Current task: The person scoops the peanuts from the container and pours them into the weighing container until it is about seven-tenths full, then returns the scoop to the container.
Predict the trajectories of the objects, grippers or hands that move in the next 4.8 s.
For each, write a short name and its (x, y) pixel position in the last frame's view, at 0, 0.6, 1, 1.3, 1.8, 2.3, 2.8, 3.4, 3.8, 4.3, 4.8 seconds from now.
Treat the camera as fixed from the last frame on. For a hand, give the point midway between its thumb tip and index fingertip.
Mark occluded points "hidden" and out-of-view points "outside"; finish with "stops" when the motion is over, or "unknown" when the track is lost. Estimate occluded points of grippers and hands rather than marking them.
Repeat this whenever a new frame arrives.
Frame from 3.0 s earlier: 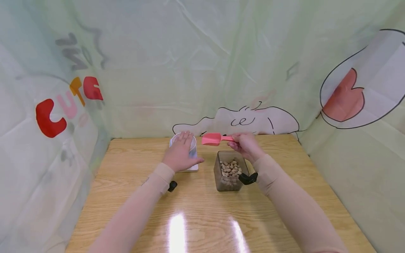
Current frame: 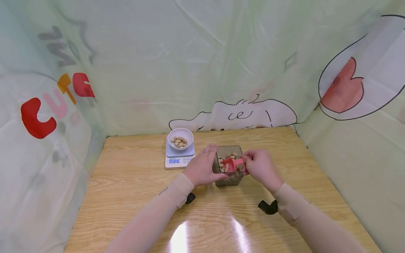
pink plastic scoop: (232, 164) (231, 162) (230, 162) (228, 164) (230, 159) (227, 159) (227, 157) (228, 157) (232, 155) (234, 156) (235, 155)
right hand: (250, 158) (249, 155) (248, 156) (243, 159) (250, 152) (244, 155) (245, 151) (247, 150) (253, 149) (256, 152) (258, 151)

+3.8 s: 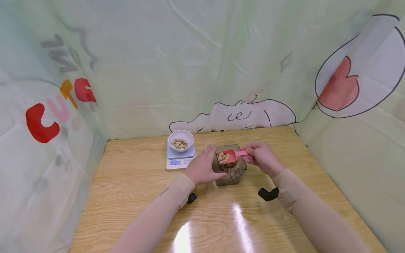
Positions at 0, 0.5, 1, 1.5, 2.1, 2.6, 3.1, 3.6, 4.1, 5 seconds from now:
pink plastic scoop: (232, 155) (234, 156) (235, 155) (234, 149) (224, 141) (212, 135) (204, 130) (198, 129) (195, 132) (193, 128)
scoopful of peanuts: (223, 157) (224, 158) (226, 155) (224, 151) (214, 143) (203, 137) (195, 132) (190, 131) (188, 135) hidden
left hand: (231, 159) (231, 159) (231, 159) (231, 159) (221, 157) (207, 149) (193, 142) (188, 141) unknown
right hand: (253, 149) (256, 151) (257, 150) (256, 144) (246, 136) (234, 130) (226, 124) (220, 123) (216, 125) (210, 123)

